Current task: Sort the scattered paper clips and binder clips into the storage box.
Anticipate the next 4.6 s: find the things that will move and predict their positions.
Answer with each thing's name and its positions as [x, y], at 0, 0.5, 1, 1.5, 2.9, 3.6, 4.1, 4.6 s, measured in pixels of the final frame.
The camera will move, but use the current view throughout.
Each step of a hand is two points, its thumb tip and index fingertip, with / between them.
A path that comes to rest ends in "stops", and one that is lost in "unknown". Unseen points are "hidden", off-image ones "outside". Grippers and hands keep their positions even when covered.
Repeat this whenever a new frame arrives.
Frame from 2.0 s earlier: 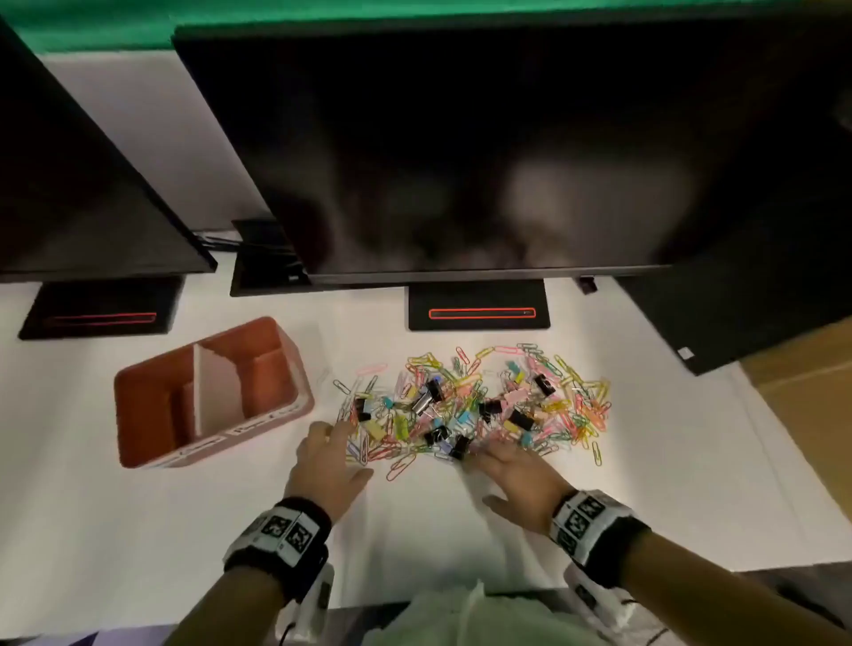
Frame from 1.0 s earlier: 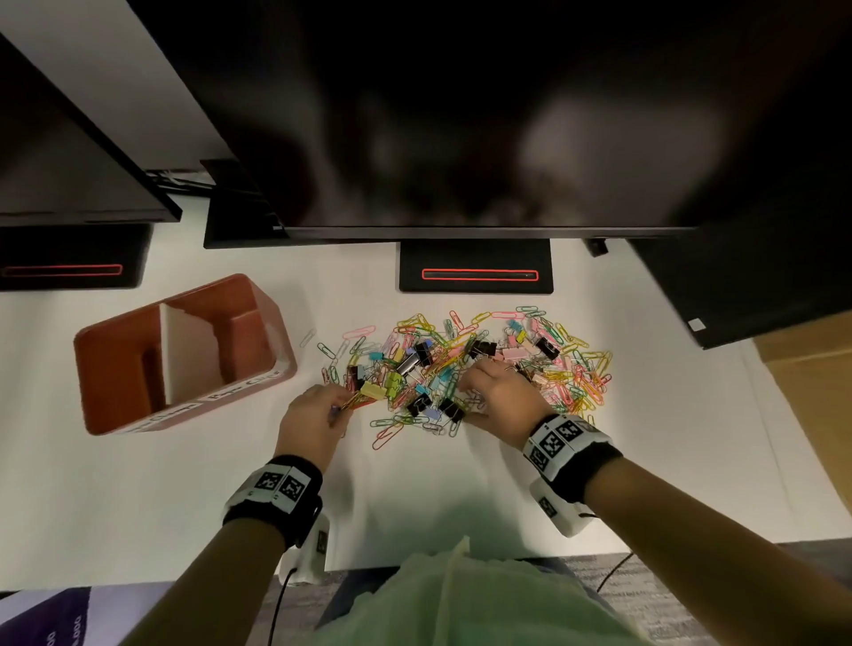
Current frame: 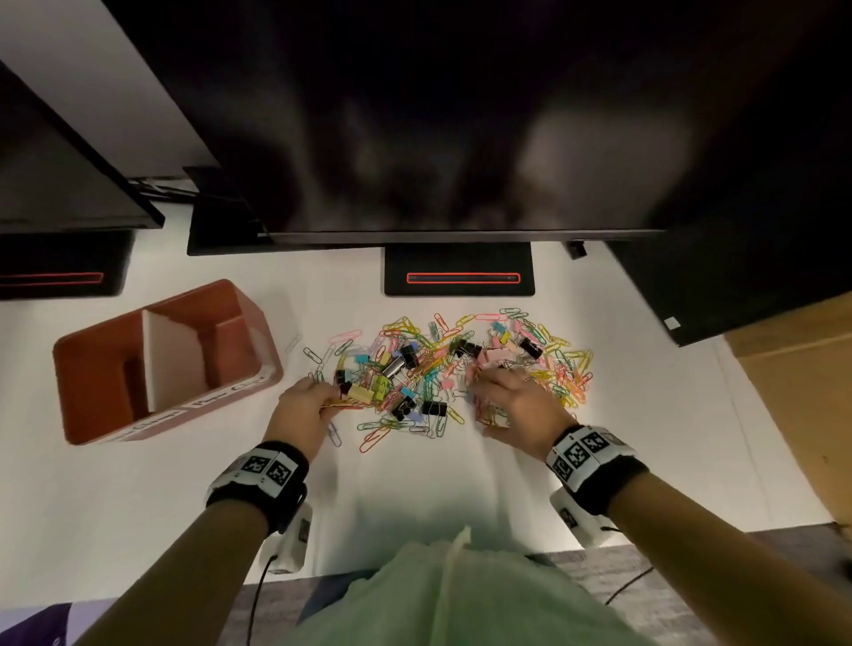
bunch of colored paper clips: [341, 405] [341, 401] [342, 398] [341, 408] hidden [226, 358] [226, 358] hidden
bunch of colored paper clips: hidden hidden [470, 373] [469, 368] [210, 330] stops
left hand: [334, 410]/[336, 401] [333, 405]/[336, 394] [332, 405]/[336, 393] [332, 414]/[337, 403] [210, 371]/[207, 352] [325, 390]/[321, 371] [313, 390]/[316, 386] [226, 370]/[226, 367]
right hand: [484, 429]/[470, 391] [470, 396]/[469, 387] [473, 394]/[468, 381] [475, 378]/[473, 368] [286, 303]/[281, 295] [346, 355]/[334, 344] [353, 349]/[349, 351] [258, 325]/[255, 323]

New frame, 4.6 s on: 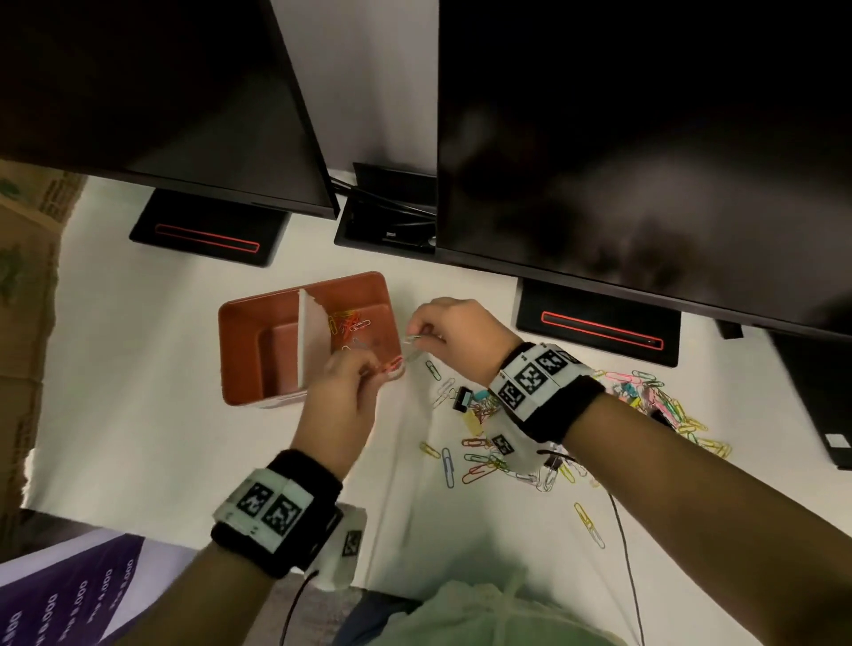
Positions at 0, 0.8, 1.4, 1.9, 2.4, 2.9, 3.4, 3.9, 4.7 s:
red and green paper clips: hidden hidden hidden hidden hidden hidden hidden [527, 363] [342, 315]
left hand: [378, 374]/[379, 372] [474, 483]/[438, 430] [420, 451]/[423, 435] [413, 444]/[404, 445] [403, 457]/[401, 457] [426, 398]/[426, 369] [420, 406]/[424, 408] [401, 423]/[403, 411] [330, 339]/[327, 337]
right hand: [414, 337]/[410, 334] [437, 403]/[410, 360] [443, 379]/[430, 381] [442, 384]/[442, 372] [444, 382]/[443, 385] [529, 371]/[522, 346] [519, 375]/[520, 371] [529, 371]/[528, 368] [347, 328]/[353, 323]

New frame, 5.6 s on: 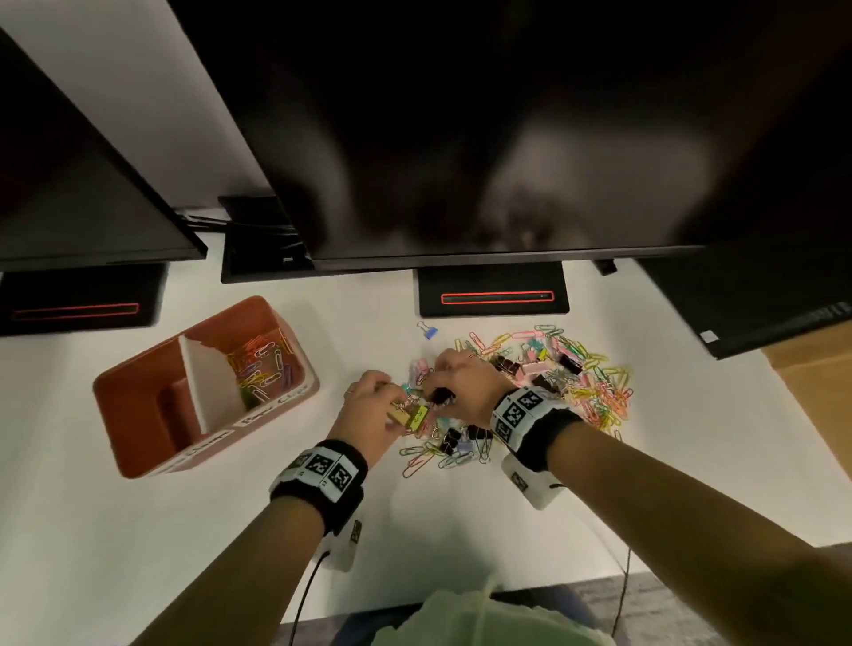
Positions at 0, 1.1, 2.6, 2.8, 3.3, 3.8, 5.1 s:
yellow binder clip: [398, 416] hidden [352, 414] stops
green binder clip: [417, 417] [415, 417] [401, 427] [401, 427] [401, 427] [408, 426] [381, 397]
pink paper clips: hidden hidden [391, 388] [283, 357] hidden hidden hidden
left hand: [405, 427]/[406, 401] [414, 426]/[411, 401] [293, 390]/[295, 386] [228, 360]/[227, 357] [324, 420]/[330, 397] [412, 429]/[408, 415] [394, 440]/[395, 441]
right hand: [435, 414]/[427, 395] [432, 369]/[423, 372] [390, 386]/[399, 383] [289, 355]/[292, 353] [374, 354]/[365, 343] [445, 443]/[434, 430] [435, 428]/[434, 422]

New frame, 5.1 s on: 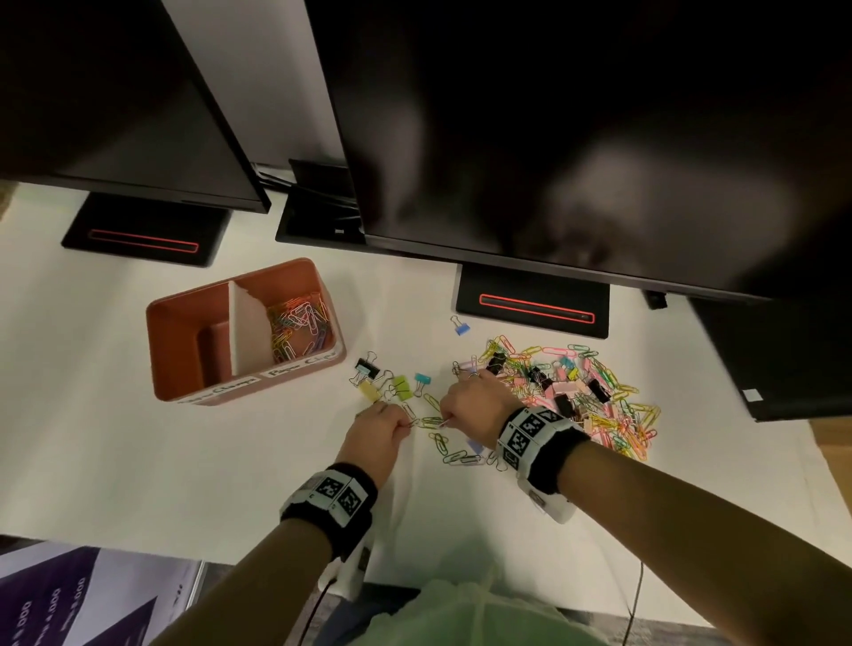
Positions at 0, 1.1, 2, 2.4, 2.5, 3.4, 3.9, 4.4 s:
left hand: [405, 424]/[405, 426] [397, 421]/[405, 403] [409, 424]/[409, 424] [428, 425]/[423, 423] [427, 425]/[423, 424] [448, 428]/[444, 422] [453, 433]/[454, 431] [481, 445]/[483, 435]
right hand: [447, 422]/[447, 416] [434, 405]/[422, 378] [475, 477]/[456, 449] [469, 459]/[470, 457] [474, 472]/[474, 469] [514, 419]/[502, 415] [507, 408]/[487, 398] [508, 403]/[497, 397]

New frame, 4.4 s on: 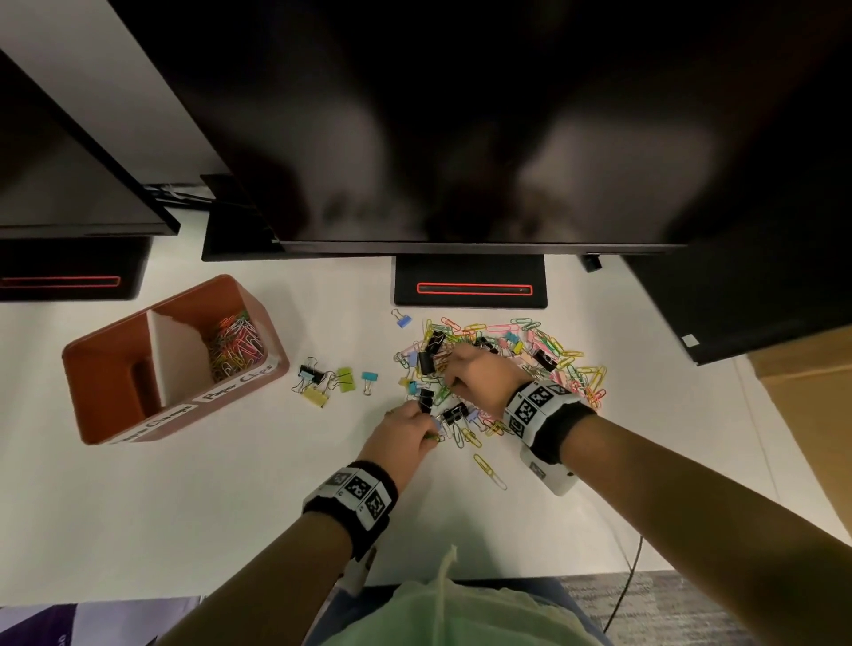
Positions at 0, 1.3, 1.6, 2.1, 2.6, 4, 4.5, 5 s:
yellow paper clips: hidden hidden hidden hidden hidden hidden [454, 346] [279, 305]
left hand: [435, 434]/[437, 423] [407, 431]/[408, 429] [366, 407]/[369, 404] [187, 346]/[185, 335] [357, 343]/[365, 320] [418, 338]/[420, 341] [397, 335]/[400, 337] [229, 335]/[227, 339]
right hand: [455, 387]/[445, 383] [447, 393]/[438, 399] [426, 360]/[423, 360] [186, 331]/[191, 309] [434, 321]/[421, 314] [457, 356]/[449, 353] [455, 343]/[449, 340] [282, 308]/[279, 302]

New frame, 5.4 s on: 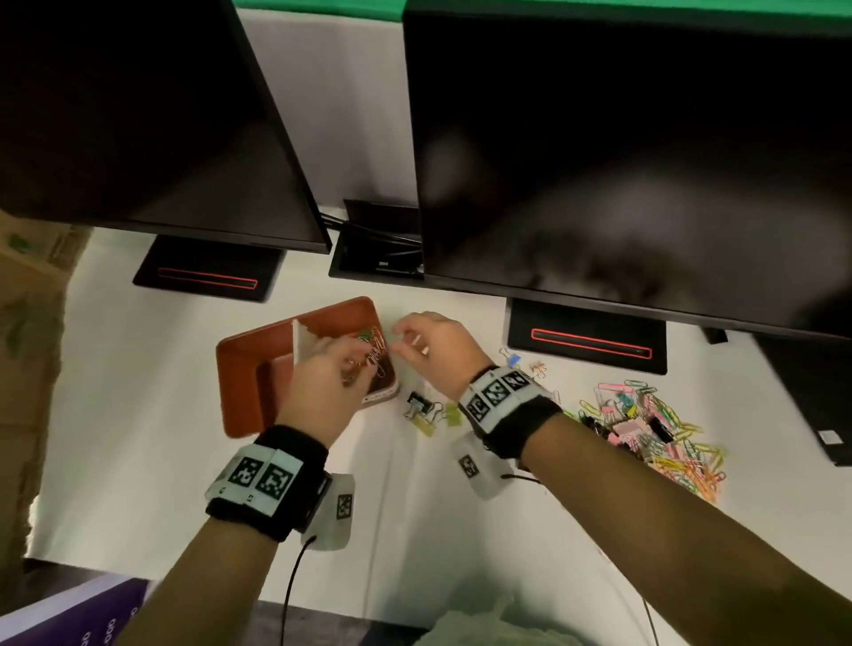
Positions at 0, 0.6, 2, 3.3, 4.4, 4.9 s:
black binder clip: [553, 391] [555, 392] [570, 375] [570, 375] [570, 375] hidden
orange and yellow paper clips: hidden hidden hidden [551, 430] [574, 416] [444, 357]
left hand: [372, 367]/[371, 347] [503, 402]/[486, 383] [511, 385]/[507, 384] [496, 403]/[499, 404] [519, 414]/[513, 409] [379, 335]/[373, 338]
right hand: [394, 345]/[392, 333] [544, 392]/[535, 372] [555, 420]/[543, 412] [560, 429]/[550, 423] [579, 417]/[570, 411] [447, 362]/[441, 354]

